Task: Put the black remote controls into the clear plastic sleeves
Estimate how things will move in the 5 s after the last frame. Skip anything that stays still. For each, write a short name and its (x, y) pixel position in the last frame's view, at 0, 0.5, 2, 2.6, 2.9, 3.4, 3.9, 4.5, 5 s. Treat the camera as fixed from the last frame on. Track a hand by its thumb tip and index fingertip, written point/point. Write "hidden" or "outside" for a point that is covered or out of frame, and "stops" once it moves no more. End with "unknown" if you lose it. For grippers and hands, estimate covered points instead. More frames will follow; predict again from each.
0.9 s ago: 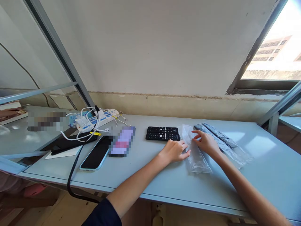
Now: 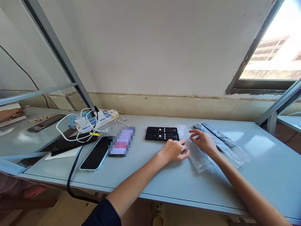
left hand: (188, 151)/(183, 151) (145, 141)/(147, 134) (96, 158)/(95, 151) (91, 160)/(95, 153) (117, 159)/(124, 152) (188, 151)/(188, 155) (187, 159)/(188, 164) (186, 159)/(188, 155) (181, 150)/(184, 148)
right hand: (191, 137)/(187, 134) (191, 132)/(189, 132) (184, 132)/(187, 134) stops

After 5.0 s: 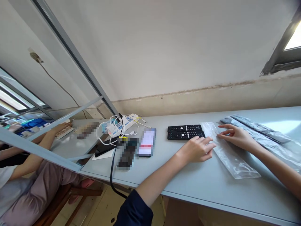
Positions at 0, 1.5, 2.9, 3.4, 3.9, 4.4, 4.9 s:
left hand: (211, 149)/(213, 146) (214, 155)/(212, 153) (209, 151)/(208, 149) (214, 158)/(211, 155) (215, 158)/(212, 155) (214, 155)/(210, 151) (203, 139)/(201, 139)
right hand: (217, 134)/(216, 129) (218, 127)/(217, 128) (218, 132)/(219, 130) (217, 134)/(218, 132) stops

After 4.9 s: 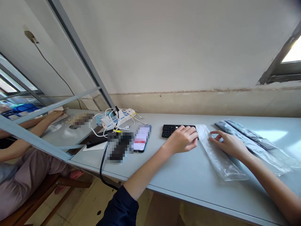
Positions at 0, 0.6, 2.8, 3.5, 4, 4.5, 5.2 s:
left hand: (196, 140)/(194, 140) (124, 156)/(122, 149) (221, 164)/(214, 161) (222, 168)/(218, 165) (223, 165)/(215, 162) (223, 164)/(211, 156) (221, 161)/(212, 149)

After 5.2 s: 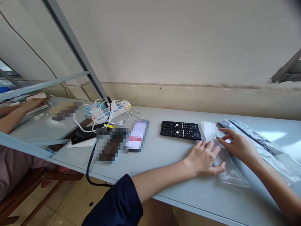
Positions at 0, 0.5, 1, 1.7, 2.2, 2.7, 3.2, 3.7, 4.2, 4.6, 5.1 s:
black remote control: (242, 136) (237, 132) (238, 133) (201, 135) (192, 132) (190, 133) (191, 133) (197, 133) (202, 131) (199, 134) (203, 126)
clear plastic sleeve: (254, 146) (245, 138) (245, 139) (207, 133) (198, 129) (197, 132) (197, 133) (200, 136) (201, 135) (199, 135) (198, 128)
left hand: (225, 165)/(215, 150) (236, 192)/(219, 169) (232, 180)/(219, 165) (201, 132)/(209, 123) (201, 135)/(197, 122) (199, 139)/(196, 123) (202, 140)/(199, 125) (203, 142)/(203, 128) (204, 140)/(204, 127) (200, 141)/(201, 127) (190, 130)/(195, 120)
right hand: (215, 135)/(217, 132) (232, 134)/(234, 129) (232, 137)/(234, 133) (214, 134)/(215, 126) (232, 125)/(225, 126) (226, 129)/(220, 133) (226, 132)/(216, 137) (221, 135)/(215, 139) (225, 137)/(219, 147) (218, 138)/(220, 152) (218, 135)/(224, 148)

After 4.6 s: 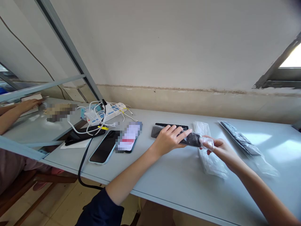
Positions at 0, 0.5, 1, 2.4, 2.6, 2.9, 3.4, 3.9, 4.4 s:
black remote control: (177, 136) (180, 129) (217, 130) (170, 149) stops
clear plastic sleeve: (184, 137) (182, 131) (170, 107) (186, 129) (196, 151) (196, 157) (202, 165) (214, 140) (209, 148)
left hand: (188, 143)/(189, 130) (179, 132)/(183, 123) (162, 114)/(163, 115) (174, 128)/(175, 129) (190, 147)/(185, 141) (188, 147)/(188, 141) (177, 132)/(191, 125) (205, 167)/(218, 161) (205, 175)/(209, 172)
right hand: (200, 140)/(204, 153) (201, 137)/(207, 150) (236, 124)/(230, 129) (192, 146)/(190, 142) (208, 130)/(191, 139) (196, 155)/(188, 147) (196, 156)/(186, 149) (209, 132)/(210, 126) (206, 142)/(208, 130)

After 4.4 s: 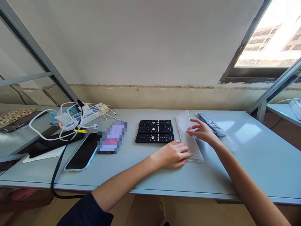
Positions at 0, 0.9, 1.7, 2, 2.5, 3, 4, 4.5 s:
left hand: (187, 160)/(190, 156) (190, 163)/(193, 161) (191, 167)/(192, 160) (190, 161)/(187, 158) (187, 155)/(188, 155) (189, 157)/(189, 156) (191, 163)/(190, 160) (190, 162)/(193, 157)
right hand: (186, 131)/(187, 121) (186, 130)/(187, 125) (187, 129)/(187, 124) (188, 129)/(187, 124) (191, 128)/(189, 124) (191, 125)/(187, 123) (190, 127)/(186, 126) (195, 123)/(194, 120)

